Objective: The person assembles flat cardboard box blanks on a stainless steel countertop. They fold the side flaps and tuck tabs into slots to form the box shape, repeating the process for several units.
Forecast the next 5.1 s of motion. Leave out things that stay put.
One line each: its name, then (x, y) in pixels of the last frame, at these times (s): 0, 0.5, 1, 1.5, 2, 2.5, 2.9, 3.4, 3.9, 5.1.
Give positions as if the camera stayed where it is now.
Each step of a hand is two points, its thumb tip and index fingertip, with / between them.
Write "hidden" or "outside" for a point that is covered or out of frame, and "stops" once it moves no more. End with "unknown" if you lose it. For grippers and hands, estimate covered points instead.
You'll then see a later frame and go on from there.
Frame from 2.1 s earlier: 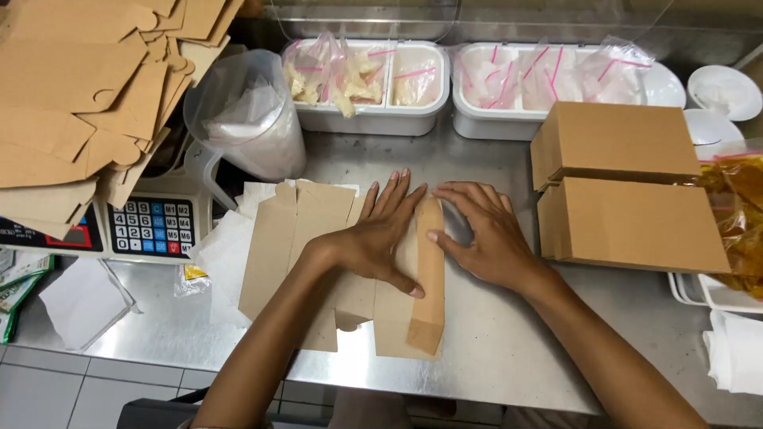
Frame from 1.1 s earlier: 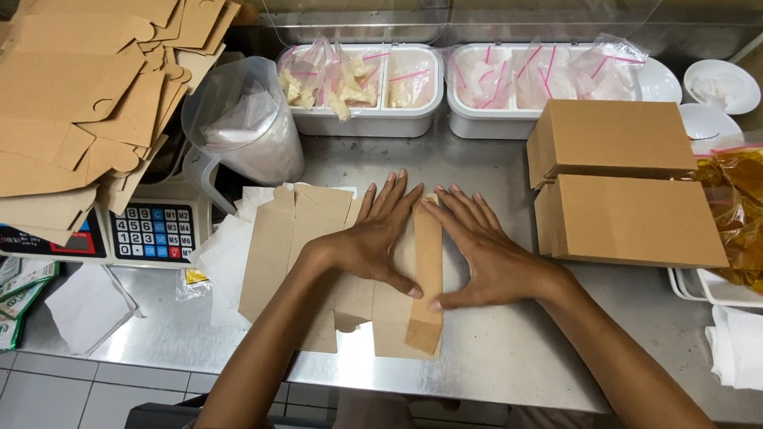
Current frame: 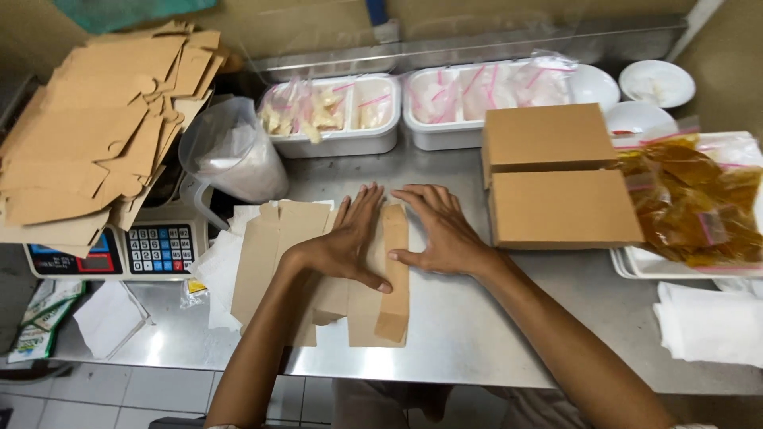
flat cardboard box blank: (322, 272) (327, 276) (333, 275) (373, 263) (365, 250) (369, 241) (370, 236) (378, 247) (379, 253) (388, 255)
left hand: (393, 301)/(383, 192) (416, 291)/(384, 213) (418, 308)/(427, 277) (384, 366)/(390, 336) (411, 321)/(384, 318) (395, 328)/(363, 259) (402, 320)/(392, 205) (403, 330)/(399, 217) (403, 338)/(404, 221) (317, 184)/(314, 182)
right hand: (395, 258)/(392, 195) (400, 251)/(390, 196) (426, 197)/(410, 197) (405, 230)/(403, 236) (394, 255)/(385, 259) (410, 302)/(376, 256) (399, 273)/(380, 240) (424, 216)/(430, 174) (433, 202)/(445, 161) (460, 205)/(435, 197)

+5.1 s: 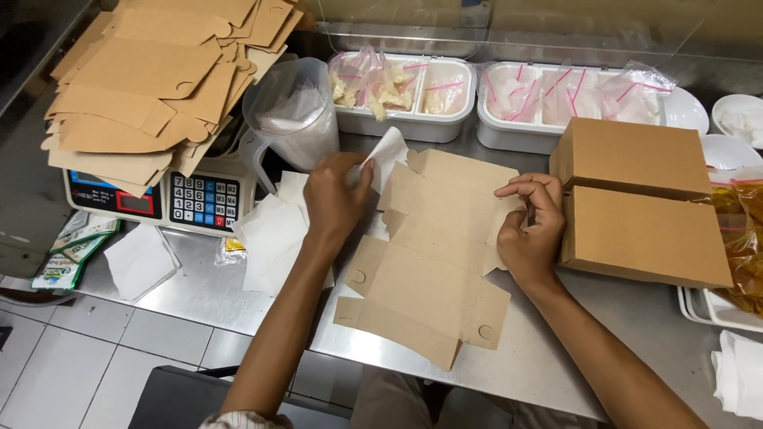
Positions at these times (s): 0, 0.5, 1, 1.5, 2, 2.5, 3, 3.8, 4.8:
flat cardboard box blank: (435, 250) (424, 258) (431, 242) (436, 235) (432, 235) (438, 232) stops
white paper napkin: (384, 156) (280, 211) (270, 222) stops
left hand: (370, 164)/(368, 161) (252, 214)/(248, 206) (472, 307)/(447, 225) (486, 290)/(464, 201) (467, 325)/(477, 213) (447, 317)/(482, 209) stops
right hand: (521, 211)/(498, 199) (504, 201)/(491, 193) (508, 200)/(490, 195) (493, 205)/(468, 211) (467, 264)/(454, 260) (462, 303)/(438, 265) (451, 331)/(432, 266) (463, 306)/(438, 269) (464, 312)/(437, 268)

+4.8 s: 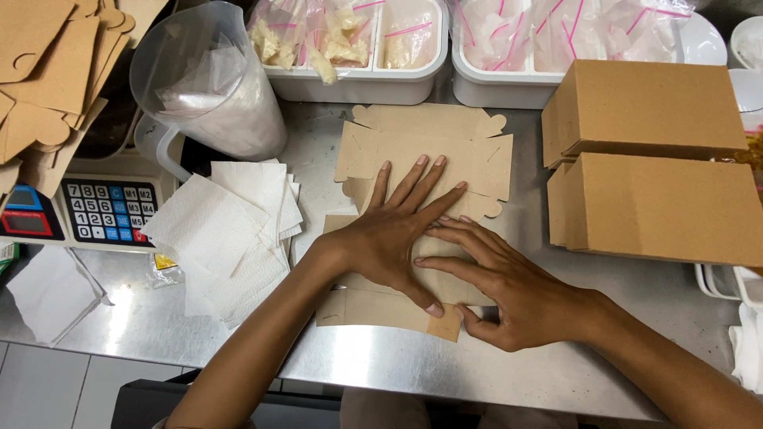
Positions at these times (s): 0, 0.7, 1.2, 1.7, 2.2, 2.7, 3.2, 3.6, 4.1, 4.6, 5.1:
flat cardboard box blank: (417, 219) (417, 220) (415, 222) (426, 225) (445, 237) (455, 244) (448, 237) stops
left hand: (438, 322)/(468, 185) (438, 322)/(468, 187) (440, 323)/(466, 186) (398, 296)/(393, 267) (381, 368)/(364, 343) (436, 393)/(430, 363) (406, 334)/(409, 272) (423, 367)/(410, 272) (422, 353)/(404, 263) (424, 360)/(410, 267) (412, 331)/(401, 258)
right hand: (455, 311)/(419, 264) (444, 329)/(417, 266) (446, 329)/(417, 261) (467, 319)/(426, 267) (467, 286)/(444, 259) (439, 329)/(422, 261) (432, 339)/(419, 259) (434, 336)/(417, 259) stops

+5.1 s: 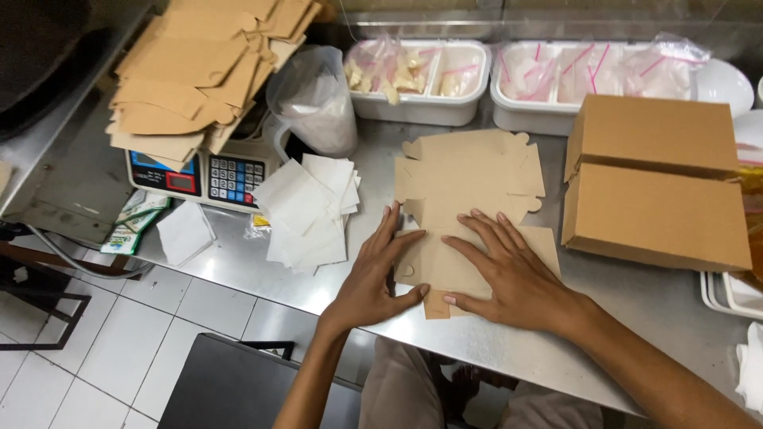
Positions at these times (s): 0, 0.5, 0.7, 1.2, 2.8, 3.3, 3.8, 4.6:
left hand: (428, 293)/(428, 235) (430, 313)/(434, 241) (430, 322)/(435, 243) (426, 294)/(428, 238) (424, 295)/(434, 272) (435, 289)/(445, 263) (433, 295)/(444, 262) (417, 305)/(415, 295)
right hand: (448, 300)/(444, 245) (447, 302)/(444, 245) (448, 300)/(445, 246) (452, 293)/(446, 245) (523, 402)/outside unknown

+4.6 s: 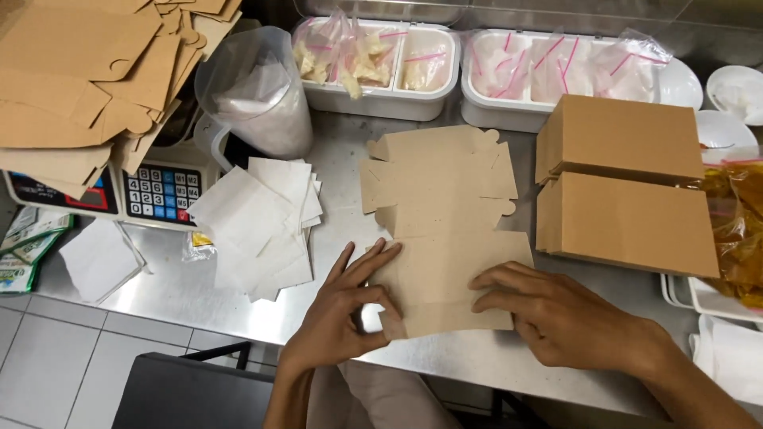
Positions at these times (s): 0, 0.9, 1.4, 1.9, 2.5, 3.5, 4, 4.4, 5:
flat cardboard box blank: (444, 231) (436, 229) (446, 233) (449, 253) (448, 260) (432, 259) (407, 250) stops
left hand: (395, 331)/(393, 323) (389, 290)/(372, 265) (391, 308)/(383, 311) (394, 318)/(373, 339) (397, 326)/(384, 336) (450, 318)/(484, 199) (424, 305)/(454, 185) stops
right hand: (522, 312)/(477, 312) (487, 298)/(496, 298) (479, 339)/(485, 335) (519, 299)/(519, 271) (506, 347)/(510, 278) (461, 284)/(458, 282) (452, 265)/(425, 243) (439, 320)/(425, 238) (447, 278)/(431, 233)

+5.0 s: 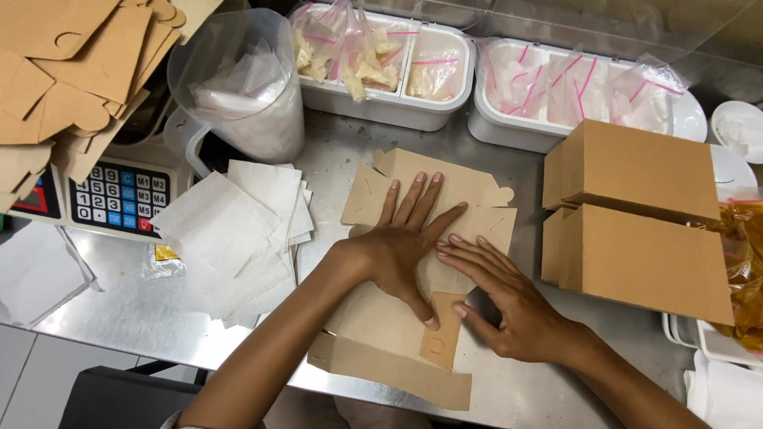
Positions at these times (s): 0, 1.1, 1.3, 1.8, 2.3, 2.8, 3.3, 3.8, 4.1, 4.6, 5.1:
left hand: (428, 336)/(464, 204) (431, 336)/(464, 205) (431, 337)/(464, 204) (431, 336)/(465, 205) (431, 336)/(465, 205) (432, 336)/(466, 204) (433, 335)/(466, 205) (432, 334)/(466, 205) (432, 336)/(466, 205) (432, 253)/(449, 182) (341, 342)/(312, 302)
right hand: (454, 308)/(439, 257) (448, 325)/(437, 262) (460, 294)/(440, 259) (445, 327)/(435, 265) (442, 369)/(432, 268) (457, 308)/(437, 266) (452, 321)/(437, 266) (445, 367)/(432, 269) (448, 337)/(436, 268) (463, 295)/(437, 267) (474, 299)/(443, 278)

